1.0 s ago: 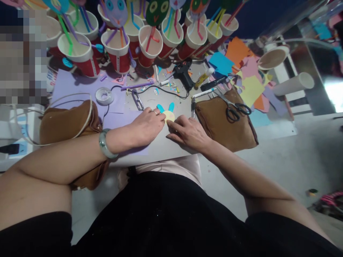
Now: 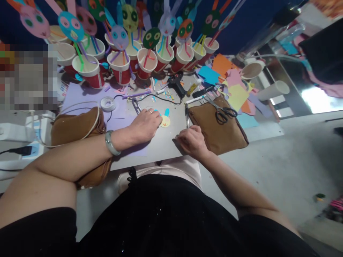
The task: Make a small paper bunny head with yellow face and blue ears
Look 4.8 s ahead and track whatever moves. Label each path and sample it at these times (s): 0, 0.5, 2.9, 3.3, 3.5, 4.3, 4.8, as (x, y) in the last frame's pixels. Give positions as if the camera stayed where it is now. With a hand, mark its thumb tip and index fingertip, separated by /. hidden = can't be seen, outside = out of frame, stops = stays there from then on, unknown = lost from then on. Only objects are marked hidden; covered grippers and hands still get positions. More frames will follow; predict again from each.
right hand: (178, 137)/(179, 139) (181, 144)/(179, 143) (189, 136)/(189, 137) (190, 137)/(189, 137) (190, 138)/(189, 138) (179, 127)/(177, 128) (204, 93)/(203, 94)

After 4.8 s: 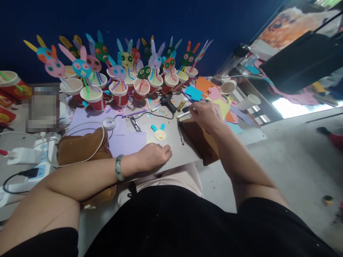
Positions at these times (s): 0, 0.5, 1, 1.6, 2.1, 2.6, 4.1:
left hand: (165, 155)/(164, 156) (164, 152)/(162, 152) (162, 151)/(161, 151) (162, 151)/(161, 151) (162, 151)/(161, 151) (163, 151)/(160, 151) (161, 149)/(160, 151)
right hand: (191, 109)/(190, 110) (207, 104)/(206, 104) (200, 106)/(200, 106) (204, 104)/(202, 105) (186, 118)/(185, 119) (197, 118)/(199, 116) (182, 95)/(183, 92)

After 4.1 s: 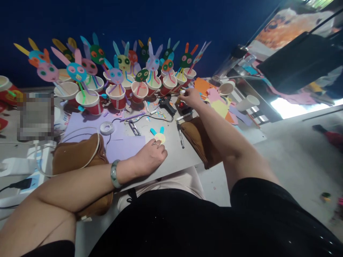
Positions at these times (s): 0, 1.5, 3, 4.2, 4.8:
black ballpoint pen: (180, 136) (180, 136) (180, 136) (169, 139) (170, 136)
black hot glue gun: (166, 105) (154, 108) (159, 108) stops
left hand: (161, 153)/(159, 156) (161, 155)/(159, 156) (162, 162)/(163, 147) (163, 158)/(159, 140) (164, 161)/(160, 143)
right hand: (180, 97)/(182, 94) (160, 112)/(163, 113) (180, 130)/(176, 131) (170, 145)/(164, 140) (169, 143)/(162, 138)

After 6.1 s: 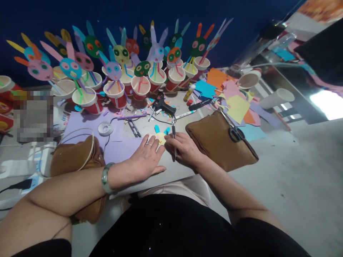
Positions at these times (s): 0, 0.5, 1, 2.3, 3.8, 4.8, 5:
black ballpoint pen: (174, 140) (175, 141) (187, 139) (177, 142) (185, 139) (181, 147) (180, 146)
left hand: (164, 167)/(160, 148) (163, 167)/(161, 148) (163, 172)/(166, 159) (168, 180)/(170, 150) (163, 182)/(169, 154) (164, 183)/(169, 151) (164, 184)/(170, 152)
right hand: (168, 146)/(164, 144) (169, 144)/(166, 142) (182, 141)/(176, 127) (170, 141)/(163, 134) (171, 135)/(169, 134) (165, 145)/(165, 143) (165, 144)/(165, 142)

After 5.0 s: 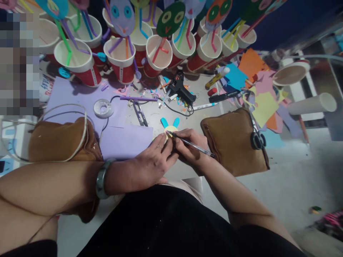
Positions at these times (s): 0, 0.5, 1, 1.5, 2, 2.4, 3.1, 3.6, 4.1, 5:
black ballpoint pen: (193, 145) (191, 144) (191, 144) (191, 144) (192, 144) (194, 144) (197, 141) (202, 140) stops
right hand: (175, 139)/(175, 137) (173, 139)/(174, 137) (173, 138)/(175, 137) (174, 138)/(176, 137) (175, 138)/(177, 137) (176, 137)/(178, 137) (181, 133)/(183, 133) (185, 134)/(186, 134) stops

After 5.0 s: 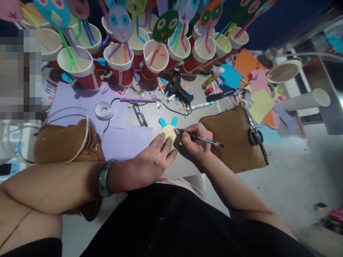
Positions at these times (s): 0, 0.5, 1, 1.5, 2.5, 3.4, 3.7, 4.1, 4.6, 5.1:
black ballpoint pen: (199, 138) (200, 138) (201, 138) (201, 139) (201, 140) (200, 139) (201, 140) (209, 138) (214, 135) (194, 140)
right hand: (183, 132)/(185, 134) (184, 131)/(186, 133) (184, 132)/(185, 132) (184, 132)/(185, 133) (186, 132)/(186, 132) (182, 134)/(181, 134) (182, 134)/(184, 133) (191, 130)/(194, 130) (198, 127)/(199, 128) (177, 135)/(179, 135)

